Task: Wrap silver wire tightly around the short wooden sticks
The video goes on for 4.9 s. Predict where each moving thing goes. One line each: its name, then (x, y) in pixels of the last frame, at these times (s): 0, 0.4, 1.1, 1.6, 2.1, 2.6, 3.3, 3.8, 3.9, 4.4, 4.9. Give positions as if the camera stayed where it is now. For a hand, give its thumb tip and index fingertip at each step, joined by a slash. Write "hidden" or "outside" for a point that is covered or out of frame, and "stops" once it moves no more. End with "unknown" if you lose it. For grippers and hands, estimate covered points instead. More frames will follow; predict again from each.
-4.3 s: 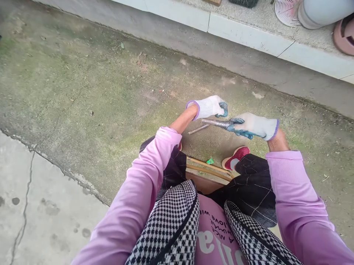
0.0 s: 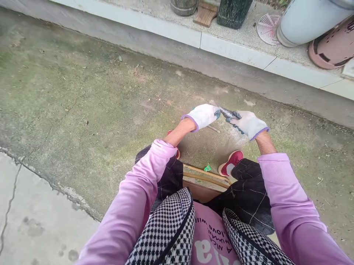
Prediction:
wooden stick with thick silver wire coil: (230, 115) (231, 106) (229, 112) (223, 126) (228, 112) (223, 127) (230, 108) (222, 130) (223, 126) (230, 107) (216, 120)
wooden stick with thin wire wrapping: (212, 129) (210, 127) (210, 122) (204, 123) (207, 122) (197, 125) (195, 125) (199, 123) (199, 125) (193, 125) (197, 135)
left hand: (215, 115)/(215, 118) (216, 112)/(219, 116) (214, 118)/(213, 121) (210, 115)/(210, 117) (214, 116)/(213, 119) (212, 115)/(214, 118) (216, 114)/(218, 116) (210, 116)/(209, 117) (210, 117)/(208, 118) (216, 109)/(220, 105) (220, 121)/(215, 116)
right hand: (225, 122)/(231, 123) (226, 117)/(230, 116) (224, 120)/(228, 121) (220, 136)/(223, 132) (225, 121)/(230, 120) (223, 137)/(224, 132) (225, 119)/(230, 117) (222, 139)/(223, 136) (223, 135)/(227, 133) (223, 116)/(229, 114) (216, 128)/(217, 126)

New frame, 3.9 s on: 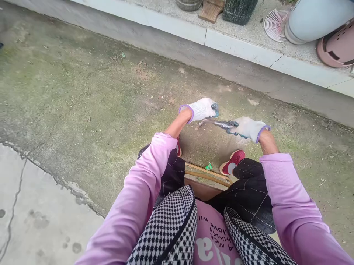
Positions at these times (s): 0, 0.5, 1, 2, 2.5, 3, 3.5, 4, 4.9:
wooden stick with thick silver wire coil: (226, 125) (234, 105) (220, 118) (194, 150) (207, 140) (194, 142) (192, 124) (193, 130) (195, 127)
wooden stick with thin wire wrapping: (202, 123) (196, 123) (200, 133) (209, 158) (214, 166) (220, 163) (212, 161) (215, 165) (213, 161)
left hand: (213, 115)/(212, 116) (220, 107)/(224, 104) (223, 120)/(219, 115) (214, 144)/(212, 138) (208, 153)/(205, 147) (184, 142)/(186, 140) (189, 131)/(189, 131) (188, 136)/(190, 130) (191, 132)/(194, 126)
right hand: (226, 134)/(230, 132) (226, 114)/(233, 113) (219, 127)/(221, 125) (201, 145)/(212, 148) (209, 140)/(219, 143) (213, 141)/(214, 143) (200, 147)/(200, 151) (210, 138)/(206, 138) (204, 139)/(209, 140)

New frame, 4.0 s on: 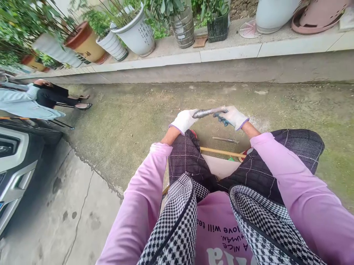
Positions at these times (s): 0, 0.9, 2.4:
wooden stick with thin wire wrapping: (226, 140) (223, 135) (216, 136)

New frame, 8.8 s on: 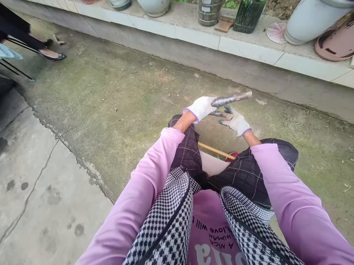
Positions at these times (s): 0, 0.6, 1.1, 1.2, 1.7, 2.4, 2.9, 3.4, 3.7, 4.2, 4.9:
wooden stick with thick silver wire coil: (213, 103) (208, 83) (187, 83) (179, 83) (171, 83) (158, 88) (152, 85) (165, 81) (199, 84) (209, 94) (208, 122)
wooden stick with thin wire wrapping: (221, 115) (236, 112) (254, 103) (249, 106) (252, 99) (249, 95) (233, 112) (212, 123) (209, 124) (201, 127) (235, 144)
right hand: (220, 121)/(222, 110) (230, 98)/(231, 103) (246, 101)/(243, 99) (239, 108)/(243, 104) (242, 101)/(245, 104) (243, 101)/(247, 103) (228, 113)/(234, 115) (236, 115)/(237, 112) (225, 114)/(226, 111) (216, 115)/(217, 116) (229, 113)/(226, 114)

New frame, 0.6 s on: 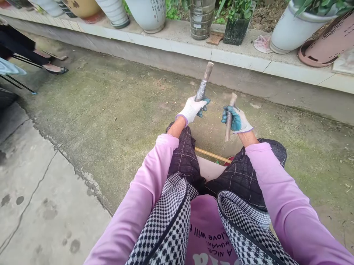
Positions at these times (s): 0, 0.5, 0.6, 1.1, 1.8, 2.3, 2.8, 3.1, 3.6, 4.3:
wooden stick with thick silver wire coil: (201, 91) (182, 91) (174, 92) (166, 93) (155, 97) (148, 95) (161, 90) (192, 92) (203, 101) (204, 127)
wooden stick with thin wire wrapping: (230, 117) (245, 108) (241, 111) (243, 104) (241, 101) (228, 117) (208, 128) (205, 129) (197, 133) (232, 148)
left hand: (213, 99)/(208, 100) (196, 90)/(193, 94) (189, 89)/(187, 92) (181, 91)/(177, 95) (170, 88)/(168, 93) (152, 83)/(159, 85) (177, 82)/(177, 92) (209, 99)/(202, 102) (209, 115)/(208, 112) (197, 125)/(201, 125)
right hand: (222, 104)/(225, 108) (237, 106)/(235, 104) (232, 113)/(235, 109) (235, 106)/(238, 109) (235, 106)/(240, 108) (223, 117)/(229, 119) (231, 119)/(232, 117) (220, 119)/(221, 116) (211, 120)/(212, 121) (224, 117)/(221, 119)

